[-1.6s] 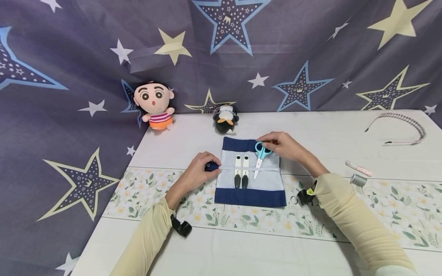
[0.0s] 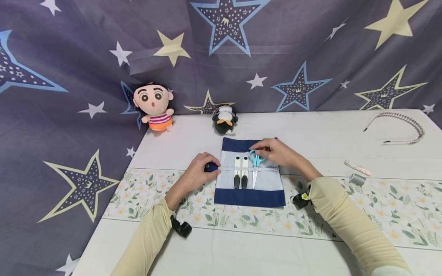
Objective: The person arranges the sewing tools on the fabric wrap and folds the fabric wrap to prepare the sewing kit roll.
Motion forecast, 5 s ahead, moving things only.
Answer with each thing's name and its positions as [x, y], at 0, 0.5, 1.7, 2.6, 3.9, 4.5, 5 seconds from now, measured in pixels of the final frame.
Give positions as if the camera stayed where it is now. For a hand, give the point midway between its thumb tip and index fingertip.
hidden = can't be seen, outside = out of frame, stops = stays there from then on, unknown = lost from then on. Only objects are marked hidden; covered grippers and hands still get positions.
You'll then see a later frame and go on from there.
right hand: [248, 151] [247, 153] [258, 147] [324, 143] [361, 170] [360, 165] [358, 160]

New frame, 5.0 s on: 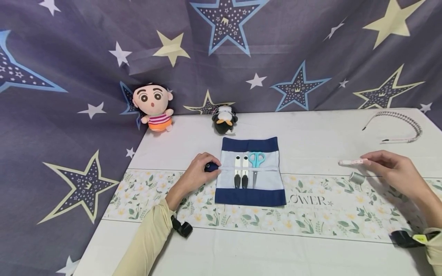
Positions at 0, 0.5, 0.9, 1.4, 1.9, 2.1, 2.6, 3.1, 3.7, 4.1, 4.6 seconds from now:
small pink and white sewing tool: [352, 162] [344, 155] [333, 150] [316, 147] [302, 145] [296, 143] [281, 142] [263, 145] [248, 149] [239, 154] [236, 155]
right hand: [357, 159] [349, 153] [338, 149] [321, 144] [306, 141] [300, 140] [284, 138] [266, 140] [249, 144] [239, 147] [235, 146]

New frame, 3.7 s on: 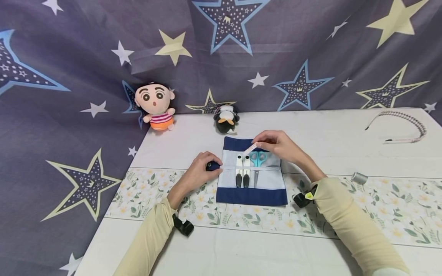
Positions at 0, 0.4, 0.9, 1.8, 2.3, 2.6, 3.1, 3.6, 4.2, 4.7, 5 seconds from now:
small pink and white sewing tool: [250, 149] [240, 154] [238, 154] [232, 158] [230, 158] stops
right hand: [250, 143] [241, 146] [237, 146] [229, 149] [228, 149] [226, 150] stops

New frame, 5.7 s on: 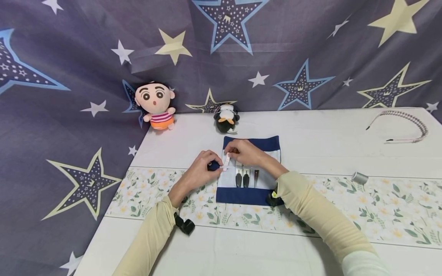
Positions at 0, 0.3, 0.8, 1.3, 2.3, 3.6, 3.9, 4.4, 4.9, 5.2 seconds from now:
gray thread spool: [360, 179] [360, 179] [360, 179] [360, 179] [360, 179] [360, 179] [361, 178] [360, 177] [343, 171] [327, 169]
left hand: [219, 167] [218, 167] [219, 167] [219, 167] [219, 166] [241, 166] [252, 169] [258, 168] [263, 169] [262, 169]
right hand: [222, 154] [221, 156] [220, 158] [220, 159] [235, 147] [355, 167] [357, 176] [357, 176] [341, 171] [324, 168]

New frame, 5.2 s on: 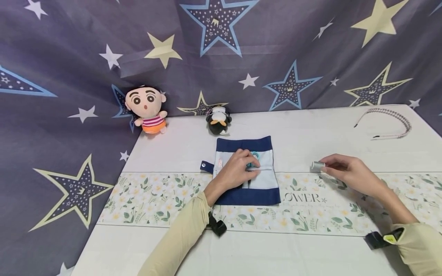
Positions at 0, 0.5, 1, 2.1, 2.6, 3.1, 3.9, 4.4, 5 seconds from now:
gray thread spool: [318, 166] [292, 160] [281, 157] [268, 157] [268, 159] [266, 161] [266, 162] [265, 164] [265, 166]
right hand: [315, 166] [290, 160] [277, 156] [266, 155] [264, 156] [261, 158] [262, 159] [261, 161] [260, 162]

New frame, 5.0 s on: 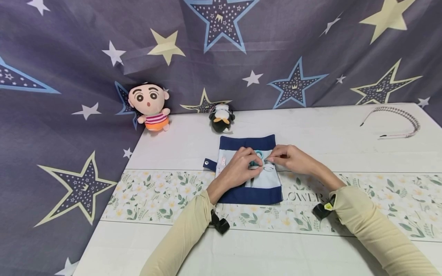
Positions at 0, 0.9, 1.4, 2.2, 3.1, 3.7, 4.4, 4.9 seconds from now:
turquoise-handled scissors: [254, 164] [254, 164] [254, 164] [254, 164] [254, 164] [254, 164] [259, 169] [266, 168]
small pink and white sewing tool: [223, 162] [223, 162] [223, 162] [223, 162] [223, 162] [223, 162] [229, 160] [249, 146]
gray thread spool: [269, 165] [269, 166] [268, 166] [267, 166] [267, 166] [267, 166] [271, 177] [270, 181]
navy and light blue fabric wrap: [248, 169] [248, 169] [248, 169] [248, 169] [248, 169] [247, 169] [252, 170] [260, 165]
left hand: [258, 167] [257, 168] [256, 167] [224, 179] [210, 200] [210, 200] [205, 182] [215, 153]
right hand: [263, 161] [263, 162] [263, 160] [271, 137] [267, 134] [266, 136] [285, 148] [301, 170]

